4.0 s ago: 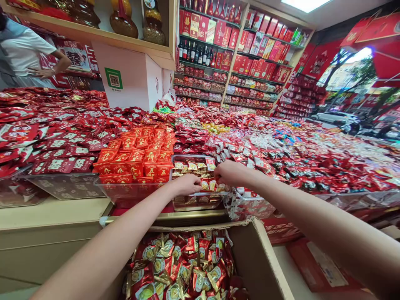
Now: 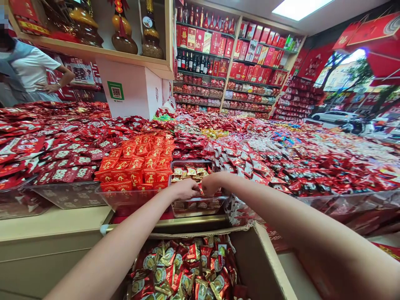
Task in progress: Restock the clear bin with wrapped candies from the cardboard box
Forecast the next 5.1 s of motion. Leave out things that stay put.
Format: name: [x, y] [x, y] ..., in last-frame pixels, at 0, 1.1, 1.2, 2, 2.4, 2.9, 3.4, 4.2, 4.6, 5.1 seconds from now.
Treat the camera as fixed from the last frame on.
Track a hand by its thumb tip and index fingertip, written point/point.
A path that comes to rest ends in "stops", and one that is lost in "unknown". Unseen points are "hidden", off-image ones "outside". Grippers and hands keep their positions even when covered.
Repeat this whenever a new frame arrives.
left hand: [202, 195]/[198, 196] [205, 195]/[197, 198] [205, 193]/[195, 199] [205, 193]/[193, 200] [203, 191]/[202, 191] [198, 186]/[199, 186] [188, 199]/[186, 198] [190, 201]/[188, 201] [188, 200]/[185, 200] [189, 196]/[186, 196]

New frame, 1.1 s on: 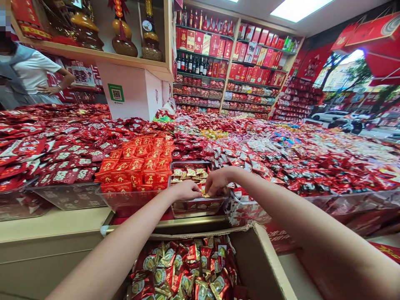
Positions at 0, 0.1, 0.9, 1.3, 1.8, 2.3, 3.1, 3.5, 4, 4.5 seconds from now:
left hand: [204, 195]/[196, 199] [205, 194]/[194, 200] [205, 193]/[193, 201] [202, 192]/[202, 192] [198, 187]/[198, 187] [188, 200]/[186, 198] [189, 202]/[188, 201] [188, 201]/[184, 200] [189, 197]/[186, 197] [193, 196]/[190, 196]
right hand: [212, 191]/[208, 192] [211, 179]/[210, 178] [202, 172]/[201, 167] [203, 176]/[200, 167] [205, 178]/[201, 178] [199, 198]/[195, 200] [204, 198]/[200, 198] [201, 199]/[192, 201] [193, 201]/[190, 201] [198, 199]/[194, 200]

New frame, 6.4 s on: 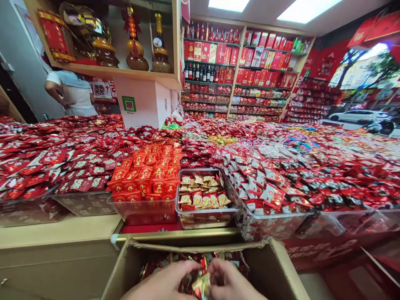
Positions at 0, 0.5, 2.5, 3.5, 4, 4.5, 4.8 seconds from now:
red and gold wrapped candy: [201, 285] [216, 269] hidden hidden hidden hidden hidden
left hand: outside/[204, 279] [218, 285]/[223, 273] [199, 268]/[195, 254] [195, 252]/[189, 231] [198, 251]/[191, 254] [192, 245]/[193, 248] [210, 190]/[212, 179]
right hand: outside/[205, 294] [220, 274]/[226, 271] [190, 175]/[187, 177] [211, 266]/[210, 257] [208, 266]/[208, 256] [220, 208]/[213, 204] [222, 169]/[220, 169]

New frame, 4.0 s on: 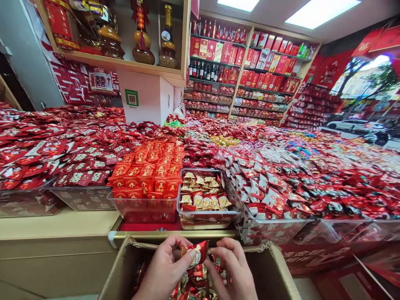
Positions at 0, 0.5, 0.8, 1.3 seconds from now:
left hand: [199, 250]/[192, 252] [195, 244]/[196, 246] [212, 189]/[214, 178] [209, 194]/[211, 182]
right hand: [208, 265]/[209, 255] [224, 208]/[217, 204] [224, 168]/[222, 169] [214, 179]/[214, 179]

